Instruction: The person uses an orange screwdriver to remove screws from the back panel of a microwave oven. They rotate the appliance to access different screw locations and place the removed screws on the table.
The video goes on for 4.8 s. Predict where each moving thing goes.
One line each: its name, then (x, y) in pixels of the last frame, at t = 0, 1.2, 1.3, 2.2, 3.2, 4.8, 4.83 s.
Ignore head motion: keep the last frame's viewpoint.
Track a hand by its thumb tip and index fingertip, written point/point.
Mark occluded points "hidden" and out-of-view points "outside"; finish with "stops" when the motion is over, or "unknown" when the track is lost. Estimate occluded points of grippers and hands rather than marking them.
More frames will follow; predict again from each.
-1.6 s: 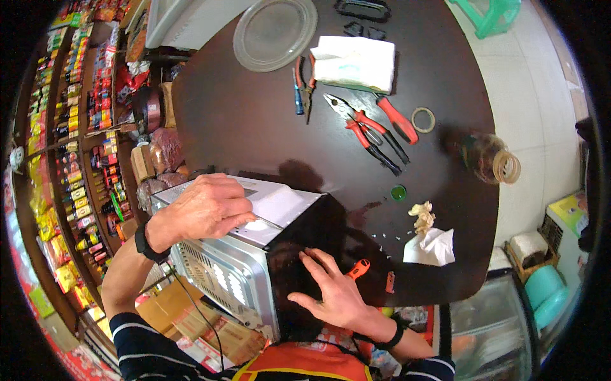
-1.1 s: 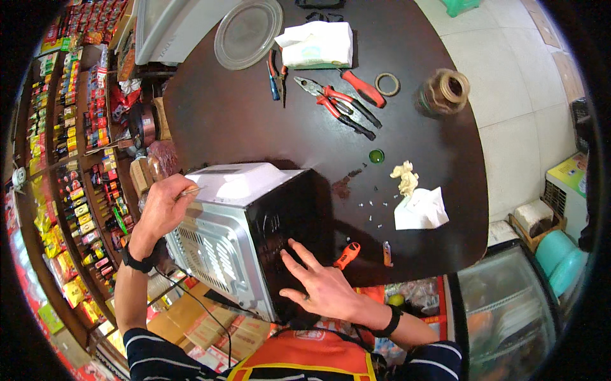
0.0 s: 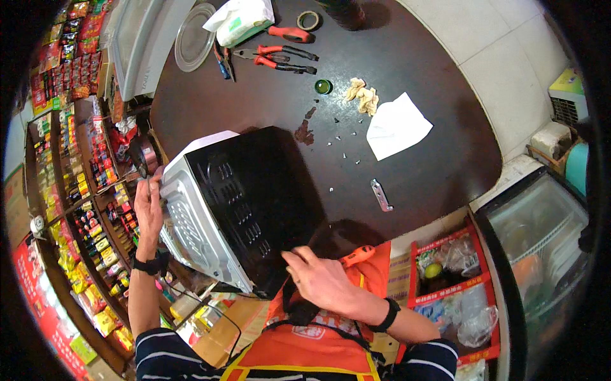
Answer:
left hand: (153, 182)/(158, 178) (157, 181)/(161, 178) (157, 181)/(161, 178) (148, 195)/(149, 185) (148, 215)/(152, 214) stops
right hand: (295, 273)/(289, 255) (326, 184)/(329, 169) (328, 185)/(331, 169) (292, 215)/(305, 193) (288, 255)/(302, 205) (266, 286)/(261, 277) (266, 286)/(262, 278)

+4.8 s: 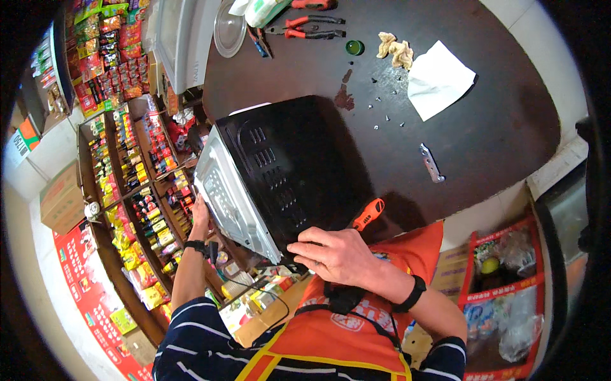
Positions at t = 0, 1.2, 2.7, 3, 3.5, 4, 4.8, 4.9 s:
black and silver microwave oven: (279, 181) (278, 180) (246, 192) (243, 192) (241, 188) (245, 188) stops
screwdriver with red handle and metal cap: hidden hidden (233, 199) (239, 211) (215, 234) (220, 253) (215, 267) (212, 268)
left hand: (200, 193)/(203, 192) (196, 194)/(204, 196) (229, 213)/(229, 199) (237, 232)/(235, 215) (239, 237)/(229, 232) (251, 261)/(242, 255) (257, 270)/(253, 255) (257, 270)/(252, 259)
right hand: (300, 261)/(296, 251) (280, 265)/(285, 246) (310, 256)/(301, 251) (311, 256)/(304, 252) (308, 256)/(301, 251) (303, 255)/(310, 251) stops

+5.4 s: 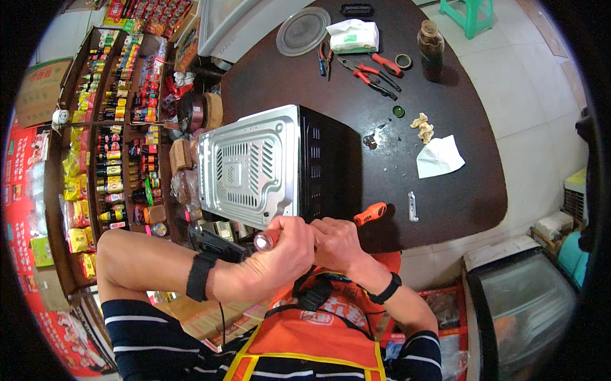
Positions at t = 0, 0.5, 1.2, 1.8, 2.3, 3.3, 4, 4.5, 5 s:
black and silver microwave oven: (277, 170) (276, 168) (263, 174) (255, 173) stops
screwdriver with red handle and metal cap: (267, 240) (246, 241) (287, 229) (296, 224) (298, 226) (302, 231) (317, 242) (312, 248) (267, 248)
left hand: (285, 241)/(276, 234) (275, 244)/(270, 232) (267, 248)/(282, 224) (280, 249)/(290, 222) (295, 249)/(292, 239) (302, 236)/(313, 218) (320, 230)/(328, 214) (315, 244)/(320, 224) (295, 231)/(315, 221)
right hand: (304, 244)/(310, 237) (303, 241)/(310, 237) (307, 239)/(313, 238) (311, 239)/(315, 236) (319, 244)/(319, 225) (316, 165)/(328, 107) (320, 155)/(311, 96) (318, 158)/(316, 101) (321, 156)/(316, 99)

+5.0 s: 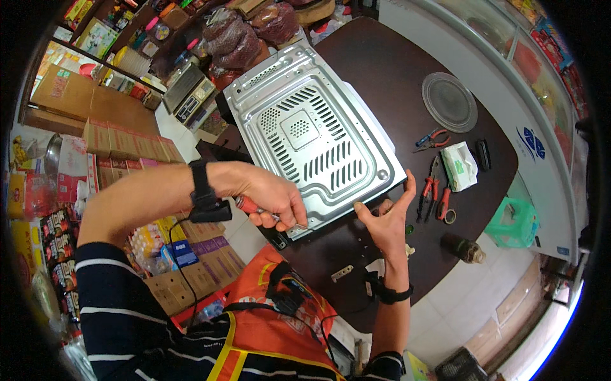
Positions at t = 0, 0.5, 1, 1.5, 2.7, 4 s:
screwdriver with red handle and metal cap: (252, 207) (282, 239) (290, 276) (251, 259) (256, 228) (301, 242)
left hand: (290, 229)/(304, 231) (294, 243)/(307, 239) (311, 253)/(313, 240) (276, 243)/(286, 235) (294, 240)/(302, 239) (306, 248)/(306, 244)

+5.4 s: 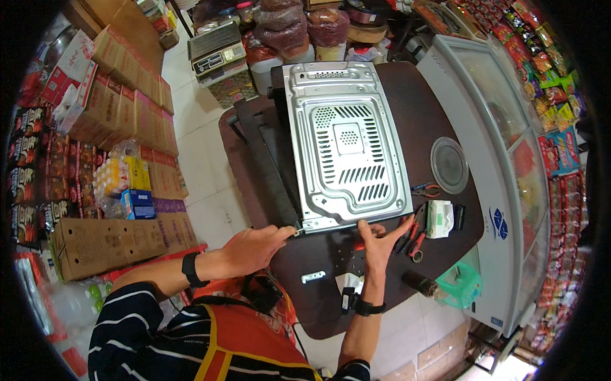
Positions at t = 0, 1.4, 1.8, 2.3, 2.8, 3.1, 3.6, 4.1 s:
screwdriver with red handle and metal cap: (292, 234) (293, 238) (292, 236) (288, 236) (282, 229) (282, 229) (297, 222) hidden
left hand: (284, 243)/(294, 232) (291, 244)/(298, 234) (288, 244)/(297, 236) (285, 241)/(293, 235) (283, 234)/(293, 230) (265, 234)/(278, 225) (278, 216)/(290, 217) (281, 244)/(291, 232)
right hand: (360, 223)/(410, 214) (310, 241)/(322, 232) (309, 240)/(317, 233) (304, 238)/(318, 234) (304, 236)/(318, 233) (304, 241)/(316, 233) (312, 238)/(322, 230) (312, 238)/(322, 232)

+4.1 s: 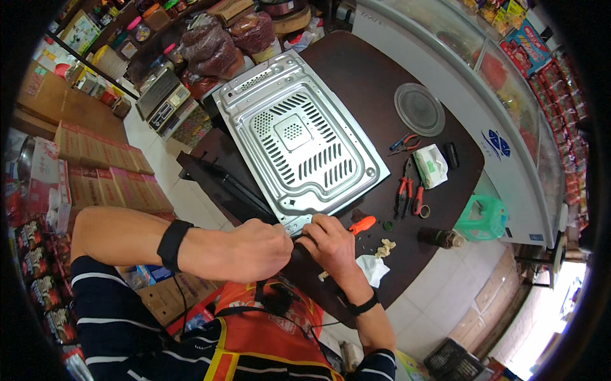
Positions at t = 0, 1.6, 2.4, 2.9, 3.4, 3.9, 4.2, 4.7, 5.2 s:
screwdriver with red handle and metal cap: hidden (271, 248) hidden hidden (287, 251) (293, 258) (251, 263) (273, 241) (281, 245)
left hand: (270, 257)/(275, 242) (273, 252)/(279, 244) (280, 226)/(281, 235) (279, 225)/(283, 232) (299, 255)/(300, 245) (298, 259)/(301, 238) (277, 252)/(288, 243) (265, 254)/(279, 237) (282, 255)/(290, 233)

